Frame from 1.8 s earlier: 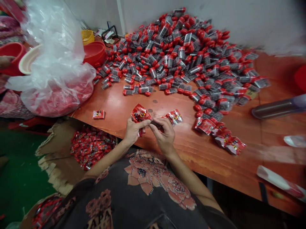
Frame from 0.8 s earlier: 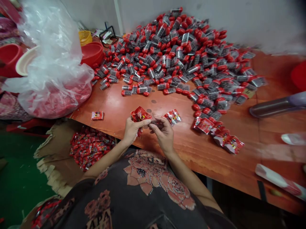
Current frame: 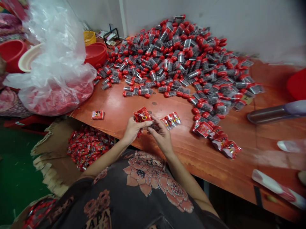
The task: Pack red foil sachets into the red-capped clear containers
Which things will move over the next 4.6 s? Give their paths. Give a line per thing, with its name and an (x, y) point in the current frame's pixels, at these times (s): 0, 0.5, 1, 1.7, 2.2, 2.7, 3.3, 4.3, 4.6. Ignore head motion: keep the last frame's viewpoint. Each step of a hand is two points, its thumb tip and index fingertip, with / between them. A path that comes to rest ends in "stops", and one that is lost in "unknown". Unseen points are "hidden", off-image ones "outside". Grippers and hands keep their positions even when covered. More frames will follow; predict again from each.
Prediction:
bunch of red foil sachets: (141, 116) (141, 119) (136, 115) (141, 121) (141, 114) (128, 110) (124, 115) (134, 111) (135, 111)
red-capped clear container: (150, 122) (151, 122) (151, 122) (164, 124) (160, 126) (155, 128) (155, 128) hidden hidden
red-capped clear container: (144, 91) (144, 91) (144, 91) (144, 91) (144, 91) (144, 91) (140, 103) (147, 116) (147, 117)
left hand: (152, 121)/(148, 119) (153, 123)/(148, 123) (147, 119)/(142, 114) (145, 116)/(144, 119) (147, 113)/(145, 114) (133, 106)/(132, 107) (125, 106)/(124, 109) (144, 112)/(140, 113) (144, 113)/(141, 115)
right hand: (149, 128)/(152, 116) (149, 128)/(151, 119) (151, 127)/(153, 119) (170, 123)/(172, 120) (149, 115)/(148, 110) (138, 106)/(136, 103) (140, 105)/(139, 99) (147, 119)/(147, 112) (147, 121)/(147, 114)

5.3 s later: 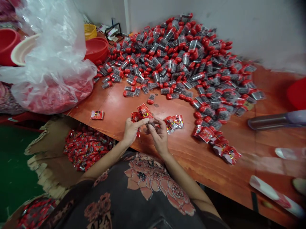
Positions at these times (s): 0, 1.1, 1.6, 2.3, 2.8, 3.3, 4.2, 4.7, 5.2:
bunch of red foil sachets: (137, 118) (142, 119) (140, 117) (143, 120) (127, 115) (126, 117) (131, 115) (133, 118) (135, 119)
red-capped clear container: (150, 121) (154, 123) (153, 124) (156, 127) (158, 129) hidden hidden hidden hidden
red-capped clear container: (151, 99) (151, 99) (151, 99) (151, 99) (149, 101) (142, 114) (144, 120) (148, 120) (149, 121)
left hand: (148, 118)/(143, 121) (155, 122)/(149, 123) (150, 119)/(145, 123) (149, 120)/(146, 121) (133, 111)/(131, 113) (129, 109)/(127, 111) (140, 112)/(136, 114) (146, 118)/(141, 120) (146, 119)/(141, 124)
right hand: (150, 126)/(153, 115) (154, 127)/(156, 118) (153, 130)/(155, 120) (153, 126)/(155, 118) (149, 104)/(144, 101) (141, 114)/(140, 108) (144, 122)/(144, 114) (149, 123)/(148, 115) (150, 123)/(150, 115)

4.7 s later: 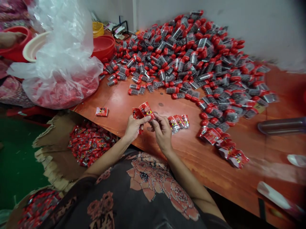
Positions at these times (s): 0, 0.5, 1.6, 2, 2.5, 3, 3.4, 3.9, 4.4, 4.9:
bunch of red foil sachets: (138, 115) (139, 117) (141, 114) (143, 115) (143, 112) (145, 111) (142, 112) (142, 113) stops
red-capped clear container: (153, 118) (155, 119) (157, 125) (158, 123) (159, 124) (159, 124) (159, 124) (160, 125) stops
left hand: (151, 116)/(146, 118) (151, 117)/(146, 122) (151, 114)/(145, 120) (154, 117)/(150, 116) (153, 113)/(146, 119) (154, 113)/(148, 120) (153, 113)/(146, 117) (154, 113)/(149, 118) (152, 112)/(148, 112) (157, 120)/(153, 113)
right hand: (154, 121)/(153, 113) (155, 121)/(156, 113) (153, 128)/(154, 120) (153, 127)/(157, 115) (153, 128)/(154, 121) (154, 128)/(157, 118) (154, 128)/(155, 120) (155, 129)/(159, 119) (154, 130)/(155, 119) (154, 129)/(160, 119)

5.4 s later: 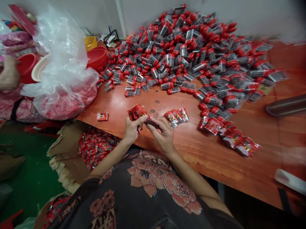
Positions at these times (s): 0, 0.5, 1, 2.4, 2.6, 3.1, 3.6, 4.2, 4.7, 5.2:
bunch of red foil sachets: (136, 114) (137, 120) (138, 121) (140, 118) (136, 116) (137, 121) (135, 121) (144, 124) (129, 114) (115, 114)
red-capped clear container: (152, 122) (152, 119) (153, 120) (153, 123) (152, 124) (152, 123) (148, 123) (165, 125) hidden hidden
left hand: (147, 116)/(144, 110) (149, 117)/(147, 119) (148, 116)/(146, 125) (153, 119)/(148, 124) (149, 117)/(143, 123) (150, 121)/(145, 125) (144, 119)/(142, 127) (147, 117)/(149, 116) (132, 111)/(132, 114) (118, 110)/(118, 112)
right hand: (150, 126)/(149, 117) (152, 124)/(154, 116) (154, 124)/(154, 117) (150, 127)/(154, 121) (148, 129)/(152, 116) (149, 127)/(152, 114) (148, 127)/(150, 120) (170, 122)/(173, 118) (138, 114)/(134, 107) (130, 102)/(129, 100)

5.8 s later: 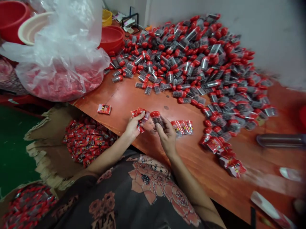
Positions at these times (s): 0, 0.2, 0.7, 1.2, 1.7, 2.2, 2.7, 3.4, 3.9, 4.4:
bunch of red foil sachets: (140, 117) (143, 118) (145, 117) (151, 118) (153, 120) (155, 121) (153, 121) (152, 128) (142, 119) (126, 111)
red-capped clear container: (157, 119) (163, 121) (159, 125) (164, 128) (165, 126) (167, 127) (168, 129) (168, 129) (161, 129) (154, 129)
left hand: (147, 111)/(144, 114) (151, 112)/(148, 115) (156, 115)/(150, 117) (164, 123)/(157, 123) (167, 127)/(160, 127) (167, 128)/(160, 127) (166, 128)/(159, 129) (161, 125)/(157, 127) (150, 117)/(147, 120) (131, 105)/(128, 108)
right hand: (157, 125)/(159, 114) (162, 127)/(164, 116) (161, 131)/(162, 120) (166, 131)/(166, 120) (163, 132)/(166, 119) (164, 133)/(166, 121) (166, 133)/(167, 122) (169, 134)/(169, 128) (152, 122)/(150, 114) (146, 91)/(148, 87)

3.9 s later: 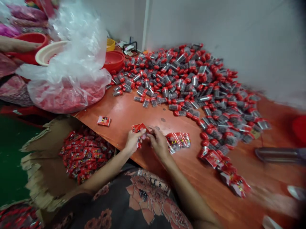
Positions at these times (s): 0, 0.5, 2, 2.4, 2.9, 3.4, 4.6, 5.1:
bunch of red foil sachets: (139, 131) (124, 124) (141, 128) (145, 130) (145, 131) (153, 130) (146, 139) (144, 141)
red-capped clear container: (158, 141) (151, 141) hidden hidden hidden hidden hidden hidden
red-capped clear container: (146, 103) (146, 102) (153, 135) (157, 137) (160, 139) (162, 140) stops
left hand: (147, 129)/(144, 132) (129, 118)/(126, 121) (150, 126)/(145, 128) (156, 132)/(151, 133) (159, 134)/(153, 135) (165, 140)/(159, 137) (158, 135)/(152, 142) (154, 136)/(151, 144)
right hand: (149, 135)/(147, 127) (144, 104)/(145, 101) (153, 139)/(154, 128) (156, 141)/(157, 131) (158, 141)/(162, 130) (158, 144)/(162, 134) (161, 144)/(166, 134) (161, 144)/(165, 134)

